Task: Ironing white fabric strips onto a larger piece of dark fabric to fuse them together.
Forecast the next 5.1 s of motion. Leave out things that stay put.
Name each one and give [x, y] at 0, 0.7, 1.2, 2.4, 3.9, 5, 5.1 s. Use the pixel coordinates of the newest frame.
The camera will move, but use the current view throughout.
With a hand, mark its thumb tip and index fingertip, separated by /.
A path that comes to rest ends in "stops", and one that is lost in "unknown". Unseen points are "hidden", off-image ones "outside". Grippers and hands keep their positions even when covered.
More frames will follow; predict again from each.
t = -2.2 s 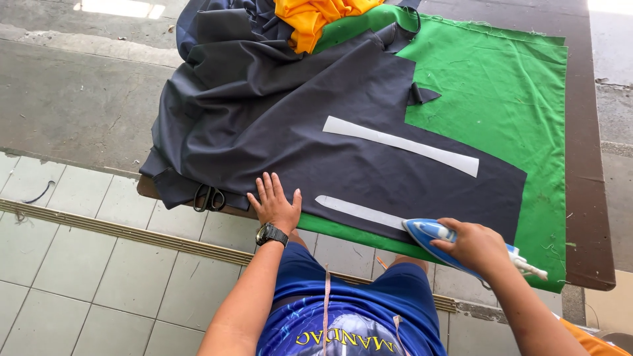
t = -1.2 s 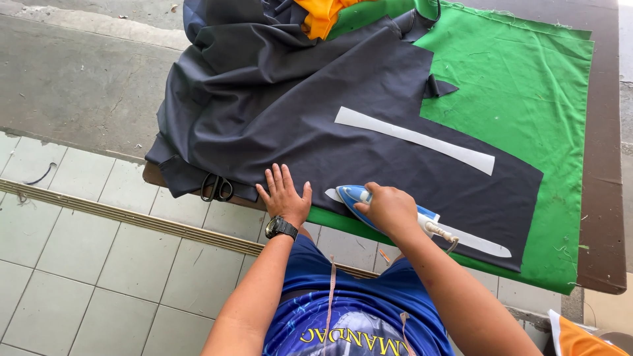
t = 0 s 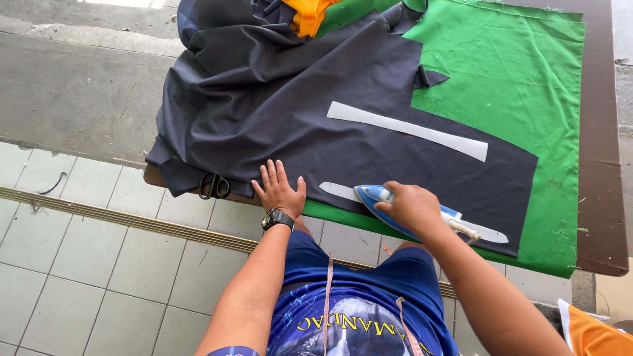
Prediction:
blue and white clothes iron: [405, 211] [473, 233] [375, 200] [458, 223] [342, 190] [476, 231] [486, 234]
left hand: [300, 181]/[278, 162] [300, 180]/[277, 162] [298, 183]/[278, 163] [373, 217]/[366, 188] [296, 197]/[284, 170] [362, 216]/[355, 188] [357, 209]/[347, 181]
right hand: [378, 204]/[387, 185] [449, 223]/[459, 208] [348, 194]/[357, 180] [441, 217]/[447, 200] [311, 190]/[323, 176] [454, 225]/[463, 208] [463, 227]/[473, 211]

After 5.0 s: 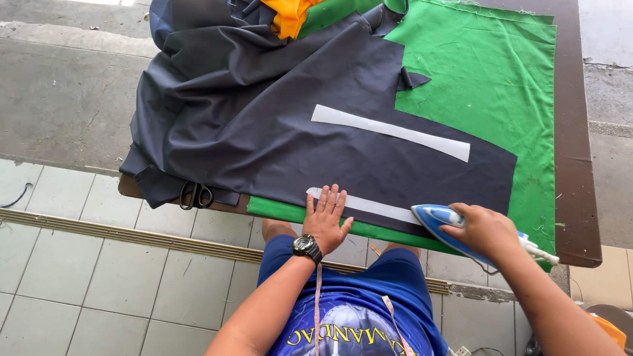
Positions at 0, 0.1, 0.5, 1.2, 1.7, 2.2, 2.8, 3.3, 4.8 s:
blue and white clothes iron: [465, 232] [474, 234] [460, 230] [356, 201] [329, 193] [378, 208] [438, 222] [490, 242] [325, 192]
left hand: [352, 220]/[344, 192] [346, 213]/[335, 186] [315, 192]/[291, 170] [286, 193]/[268, 170] [281, 198]/[266, 173] [301, 198]/[292, 171] [340, 206]/[328, 180] [309, 194]/[284, 172] [289, 198]/[276, 175]
right hand: [444, 227]/[451, 209] [452, 229]/[461, 212] [435, 227]/[444, 210] [327, 202]/[336, 186] [296, 193]/[308, 180] [350, 208]/[359, 192] [419, 222]/[425, 201] [470, 237]/[480, 218] [295, 193]/[309, 178]

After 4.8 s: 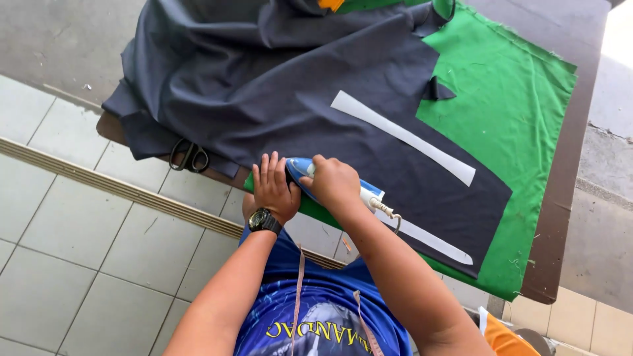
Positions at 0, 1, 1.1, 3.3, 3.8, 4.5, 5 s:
blue and white clothes iron: [331, 187] [385, 222] [394, 226] hidden [434, 236] [507, 272] [480, 258]
left hand: [292, 184]/[284, 157] [317, 197]/[316, 170] [333, 207]/[334, 178] [300, 170]/[284, 145] [290, 180]/[281, 153] [292, 172]/[284, 145] [292, 174]/[284, 148]
right hand: [301, 180]/[317, 168] [357, 214]/[369, 197] [368, 218]/[378, 201] unknown

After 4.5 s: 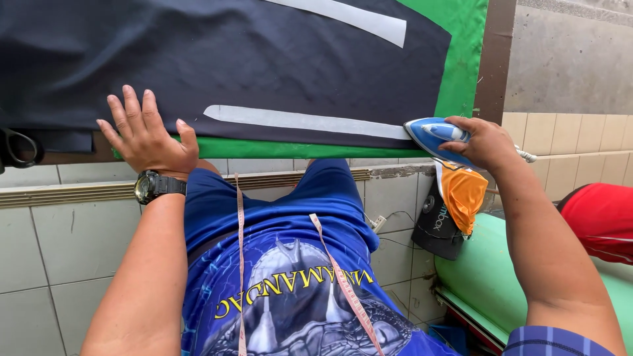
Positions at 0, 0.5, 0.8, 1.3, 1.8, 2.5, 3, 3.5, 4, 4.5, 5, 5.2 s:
blue and white clothes iron: [458, 141] [430, 138] [376, 129] [337, 128] [431, 142] [452, 141] [432, 139] [458, 137] [411, 138] [329, 126] [388, 130] [380, 129]
right hand: [445, 146]/[448, 120] [414, 146]/[417, 120] [350, 139]/[354, 112] [294, 130]/[308, 110] [409, 131]/[416, 116] [440, 113]/[442, 114] [415, 122]/[423, 117] [445, 119]/[453, 115] [385, 130]/[396, 119] [283, 107]/[305, 116] [355, 114]/[369, 112] [344, 113]/[361, 115]

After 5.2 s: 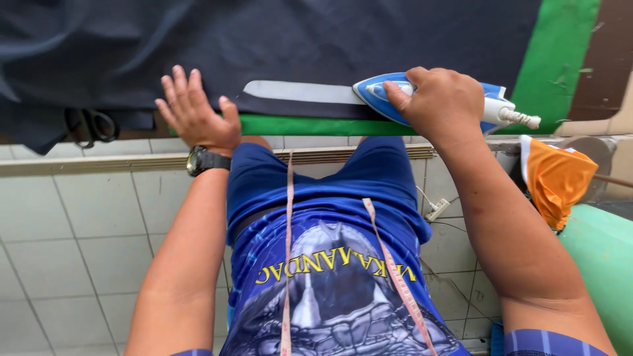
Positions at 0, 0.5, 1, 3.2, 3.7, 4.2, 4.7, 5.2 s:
blue and white clothes iron: [432, 102] [341, 96] [304, 92] [526, 200] [519, 195] [509, 194] stops
white fabric strip with flared ends: outside outside outside hidden [398, 8] [362, 42] [348, 45] [352, 52]
right hand: [388, 85]/[411, 86] [284, 81]/[316, 86] [239, 79]/[270, 79] [547, 178]/[545, 182] [536, 175]/[536, 176] [525, 175]/[525, 176] [523, 179]/[522, 180] [523, 178]/[521, 179]

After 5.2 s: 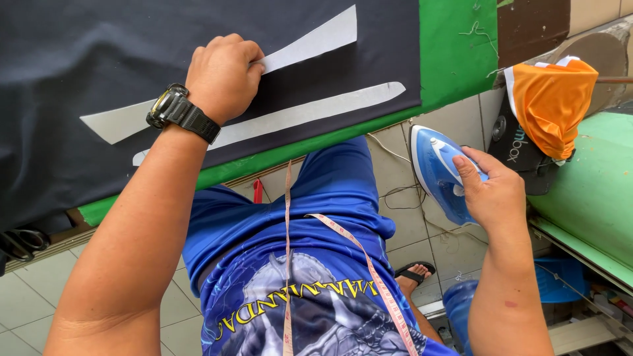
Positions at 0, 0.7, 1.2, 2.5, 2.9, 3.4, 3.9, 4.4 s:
blue and white clothes iron: [450, 176] [459, 169] [459, 64] [327, 52] [267, 65] [181, 80] [136, 88] [186, 92]
white fabric strip with flared ends: [224, 81] [248, 80] [253, 76] [284, 56] stops
left hand: [255, 65]/[258, 71] [276, 62]/[280, 50] [279, 57]/[284, 48] [98, 95]/[94, 90] [72, 109]/[29, 89] [75, 118]/[31, 94] [85, 124]/[58, 104] [85, 125]/[58, 104]
right hand: [457, 158]/[464, 151] [466, 153]/[474, 143] [427, 72]/[456, 23] [272, 78]/[298, 48] [213, 91]/[238, 58] [128, 102]/[151, 76] [82, 107]/[98, 79] [139, 105]/[163, 79]

